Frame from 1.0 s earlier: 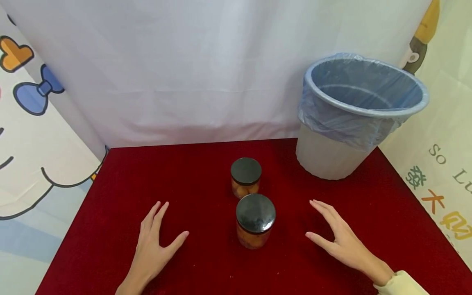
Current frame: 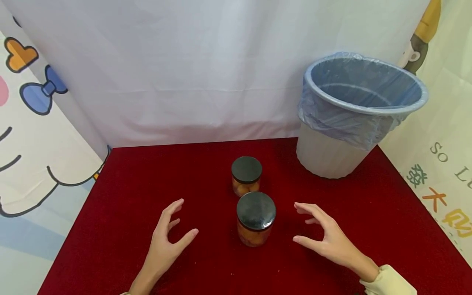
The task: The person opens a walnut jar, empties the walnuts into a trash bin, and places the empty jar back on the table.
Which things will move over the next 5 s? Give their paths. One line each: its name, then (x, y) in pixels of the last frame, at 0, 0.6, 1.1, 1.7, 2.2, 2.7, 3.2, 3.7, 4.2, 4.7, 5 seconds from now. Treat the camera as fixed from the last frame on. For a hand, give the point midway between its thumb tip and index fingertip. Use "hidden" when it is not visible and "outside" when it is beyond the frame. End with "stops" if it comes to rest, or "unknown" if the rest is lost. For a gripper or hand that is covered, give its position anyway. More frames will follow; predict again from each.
black jar lid: (257, 211) (257, 211) (257, 211) (257, 211) (256, 212) (253, 215) (248, 216) (244, 219) (237, 222) (233, 226) (231, 226)
left hand: (189, 209) (196, 207) (204, 206) (213, 205) (216, 204) (218, 205) (223, 208) (230, 213) (234, 220) (236, 224) (235, 225)
right hand: (288, 216) (277, 216) (270, 217) (257, 216) (251, 216) (250, 220) stops

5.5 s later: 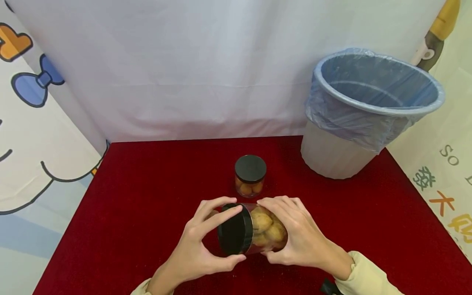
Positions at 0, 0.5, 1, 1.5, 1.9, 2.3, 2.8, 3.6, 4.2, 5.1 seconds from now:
left hand: (241, 226) (240, 227) (238, 224) (234, 213) (233, 215) (231, 234) (232, 240) (232, 234) (232, 225) (229, 235)

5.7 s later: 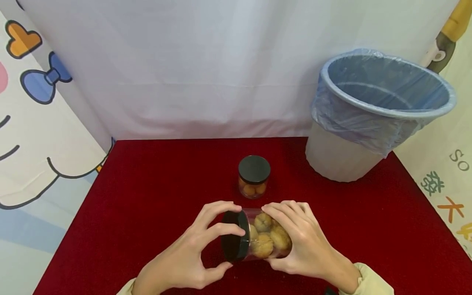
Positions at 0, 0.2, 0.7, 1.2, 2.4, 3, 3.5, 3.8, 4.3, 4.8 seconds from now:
black jar lid: (235, 236) (236, 237) (237, 238) (237, 238) (237, 239) (235, 241) (233, 242) (230, 241) (222, 240) (216, 236)
left hand: (234, 244) (234, 244) (238, 236) (237, 229) (237, 250) (234, 247) (236, 241) (234, 238) (229, 235) (226, 231)

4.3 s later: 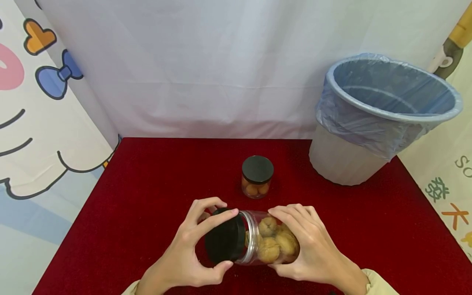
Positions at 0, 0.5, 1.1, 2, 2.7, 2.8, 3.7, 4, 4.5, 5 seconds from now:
large clear jar of walnuts: (265, 238) (266, 237) (266, 236) (266, 234) (267, 232) (267, 232) (269, 230) (271, 230) (272, 229) hidden
black jar lid: (225, 236) (220, 233) (219, 229) (211, 221) (209, 217) (210, 217) (214, 215) (215, 215) (217, 215) (219, 216)
left hand: (232, 231) (229, 227) (228, 223) (221, 216) (220, 211) (220, 211) (223, 210) (224, 210) stops
right hand: (265, 232) (267, 231) (268, 230) (268, 229) (270, 227) (270, 226) (272, 226) stops

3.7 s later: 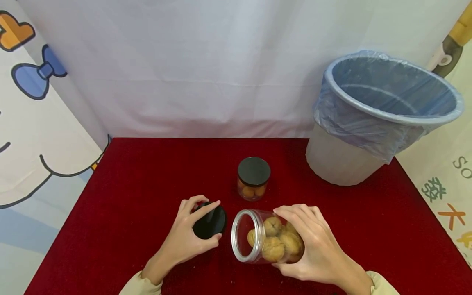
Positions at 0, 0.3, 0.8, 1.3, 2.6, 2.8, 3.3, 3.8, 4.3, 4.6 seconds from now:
large clear jar of walnuts: (267, 237) (269, 237) (270, 235) hidden (276, 230) (279, 228) (285, 220) (296, 212) (310, 203) (318, 199)
black jar lid: (209, 221) (210, 221) (213, 221) (215, 222) (215, 224) (215, 225) (216, 231) stops
left hand: (219, 214) (220, 214) (221, 214) (222, 215) (221, 214) (220, 210) (217, 200) (219, 188) (226, 177) (229, 170)

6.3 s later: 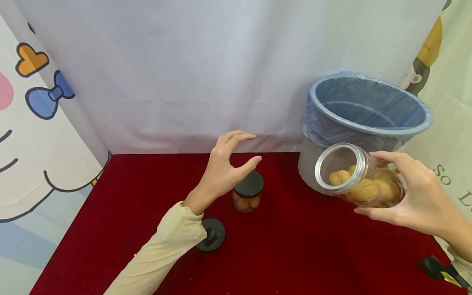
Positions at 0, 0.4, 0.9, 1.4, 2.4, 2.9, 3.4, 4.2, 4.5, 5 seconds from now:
large clear jar of walnuts: (358, 176) (370, 169) (385, 157) (406, 146) (435, 122) hidden hidden (434, 103) (430, 103) (429, 102)
left hand: (254, 149) (262, 142) (274, 131) (291, 126) (328, 123) stops
right hand: (354, 183) (364, 177) (382, 162) (396, 155) (426, 128) unknown

